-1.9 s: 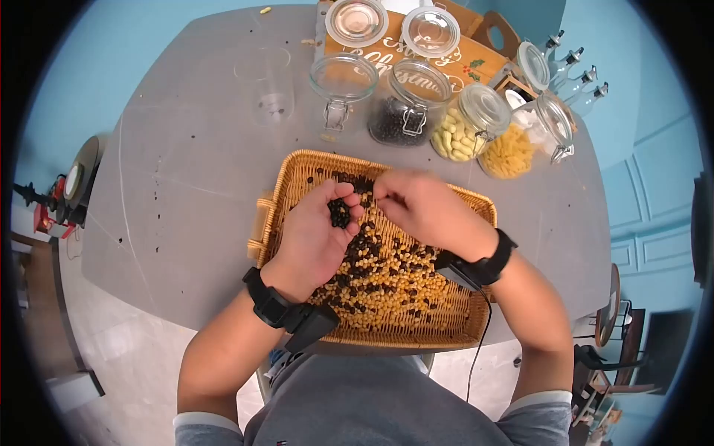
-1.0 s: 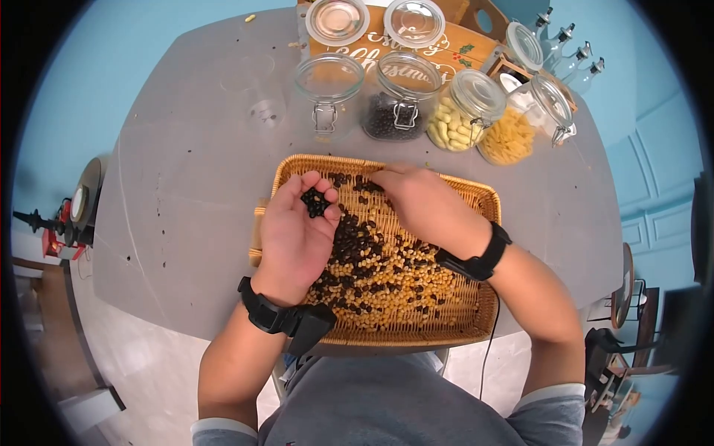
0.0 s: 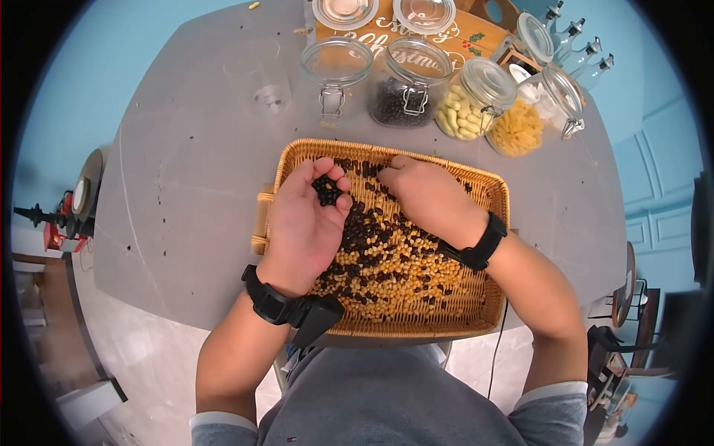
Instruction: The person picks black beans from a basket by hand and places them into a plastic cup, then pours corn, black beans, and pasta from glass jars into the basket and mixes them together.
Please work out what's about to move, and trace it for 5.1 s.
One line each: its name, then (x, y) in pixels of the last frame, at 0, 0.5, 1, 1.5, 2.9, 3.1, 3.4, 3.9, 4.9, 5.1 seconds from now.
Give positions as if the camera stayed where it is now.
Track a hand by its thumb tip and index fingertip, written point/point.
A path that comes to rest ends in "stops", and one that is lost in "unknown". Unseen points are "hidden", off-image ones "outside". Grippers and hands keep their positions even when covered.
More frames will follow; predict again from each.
handful of black beans: (326, 190) (347, 201) (354, 204) (348, 202) (346, 200) (346, 201) (346, 201) (362, 212) (372, 218) (371, 217)
left hand: (309, 161)/(327, 163) (337, 170)/(356, 177) (344, 173)/(363, 181) (340, 172)/(358, 177) (334, 169)/(353, 175) (334, 170)/(353, 176) (335, 170)/(354, 176) (355, 177)/(374, 187) (361, 182)/(388, 193) (361, 182)/(391, 195)
right hand: (400, 189)/(392, 182) (416, 196)/(411, 189) (415, 197)/(406, 188) (378, 197)/(371, 187) (403, 213)/(399, 206) (403, 219)/(402, 216) (400, 223)/(400, 219) (393, 208)/(391, 198) (398, 211)/(391, 203) (398, 203)/(387, 197)

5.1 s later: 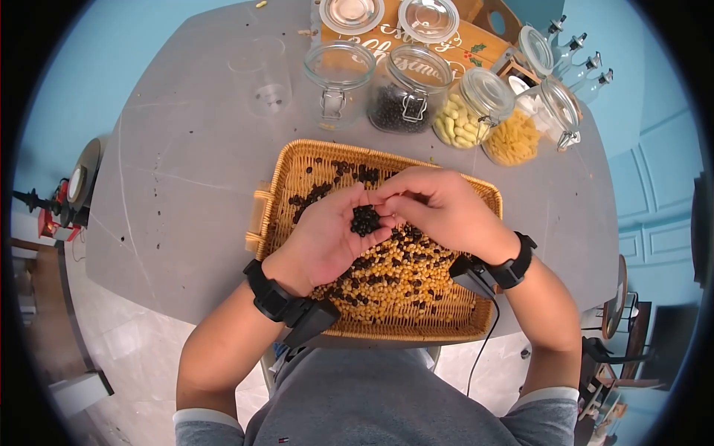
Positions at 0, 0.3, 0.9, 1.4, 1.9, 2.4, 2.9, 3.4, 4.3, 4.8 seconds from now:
handful of black beans: (365, 220) (366, 220) (361, 214) (342, 211) (364, 224) (362, 222) (361, 222) (370, 229) (366, 225) (365, 224)
left hand: (357, 184)/(386, 198) (358, 186)/(385, 199) (350, 180)/(377, 188) (343, 177)/(352, 188) (365, 194)/(382, 203) (361, 191)/(378, 201) (361, 190)/(378, 200) (373, 197)/(390, 206) (367, 196)/(382, 204) (366, 193)/(382, 203)
right hand: (392, 207)/(382, 200) (431, 211)/(426, 202) (402, 226)/(403, 216) (418, 235)/(417, 229) (414, 225)/(409, 216) (426, 240)/(422, 235) (420, 245)/(419, 238) (411, 229)/(409, 220) (433, 223)/(426, 215) (418, 224)/(416, 219)

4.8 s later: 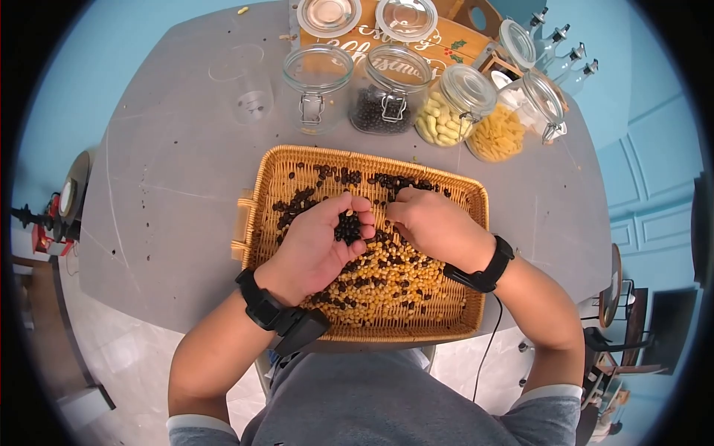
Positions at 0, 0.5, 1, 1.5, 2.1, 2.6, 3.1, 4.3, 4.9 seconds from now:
right hand: (403, 225)/(400, 220) (398, 210)/(391, 205) (409, 221)/(408, 216) (409, 208)/(402, 198) (404, 213)/(393, 203) (404, 217)/(402, 205) (407, 204)/(400, 198) (413, 210)/(408, 203) (403, 212)/(396, 205)

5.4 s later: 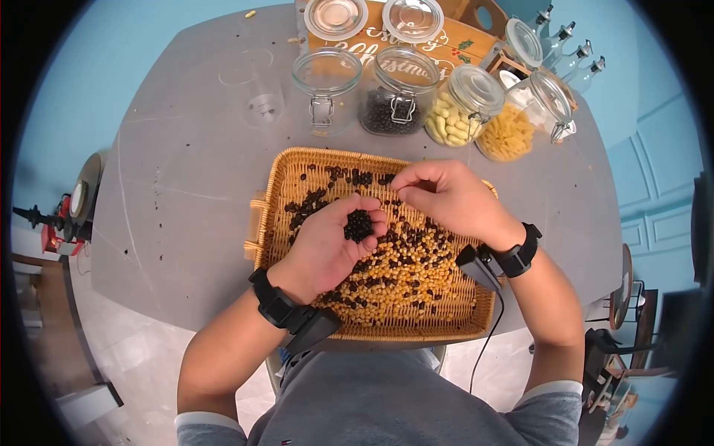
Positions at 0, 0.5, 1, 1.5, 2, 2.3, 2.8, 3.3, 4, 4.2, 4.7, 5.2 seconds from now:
handful of black beans: (358, 225) (353, 221) (347, 217) (351, 220) (356, 223) (355, 222) (357, 223) (358, 223) (390, 193) (386, 202) (379, 205) (378, 202)
left hand: (356, 196)/(377, 203) (351, 194)/(368, 201) (342, 188)/(358, 195) (347, 191)/(365, 198) (352, 193)/(370, 201) (352, 192)/(368, 201) unknown
right hand: (403, 200)/(393, 193) (405, 210)/(397, 202) (415, 197)/(410, 189) (404, 207)/(397, 200) (451, 205)/(435, 187) (429, 208)/(418, 198) (439, 218)/(434, 209) (430, 214)/(426, 210) (431, 217)/(426, 213) (431, 206)/(428, 199) (418, 228)/(421, 224) (419, 234)/(420, 228)

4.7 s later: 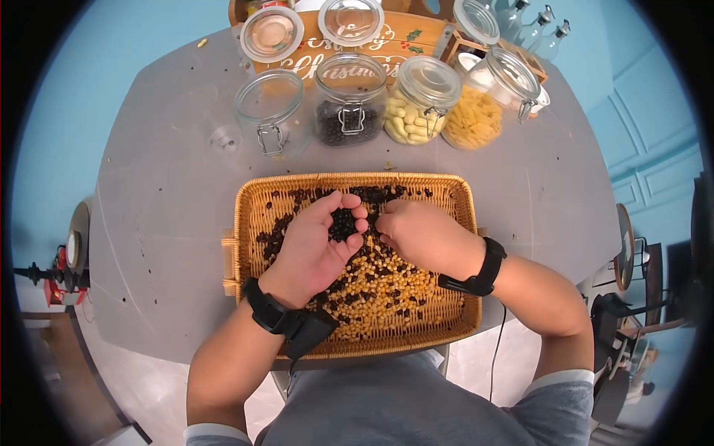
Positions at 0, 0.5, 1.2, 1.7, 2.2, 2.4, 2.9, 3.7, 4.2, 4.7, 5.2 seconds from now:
right hand: (389, 238)/(392, 233) (390, 244)/(390, 238) (397, 234)/(390, 229) (395, 235)/(393, 233) (373, 227)/(371, 217) (383, 215)/(375, 205) (385, 225)/(374, 222) (395, 225)/(391, 218) (377, 213)/(371, 209) (381, 217)/(376, 214) (359, 224)/(354, 218)

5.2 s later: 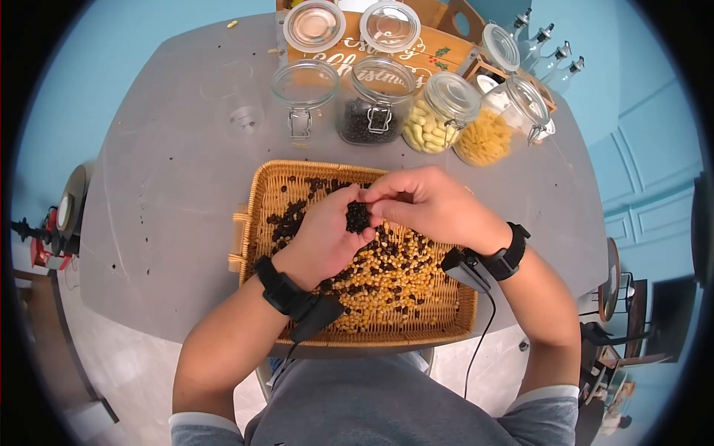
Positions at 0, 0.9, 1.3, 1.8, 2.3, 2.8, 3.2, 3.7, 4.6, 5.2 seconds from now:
left hand: (357, 187)/(373, 195) (342, 179)/(358, 187) unknown
right hand: (381, 213)/(375, 208) (385, 229)/(377, 221) (386, 235)/(379, 225) (398, 229)/(391, 222) (420, 223)/(415, 220) (432, 219)/(428, 214) (420, 224)/(414, 217) (397, 217)/(387, 211) (409, 230)/(411, 225) (415, 225)/(415, 220)

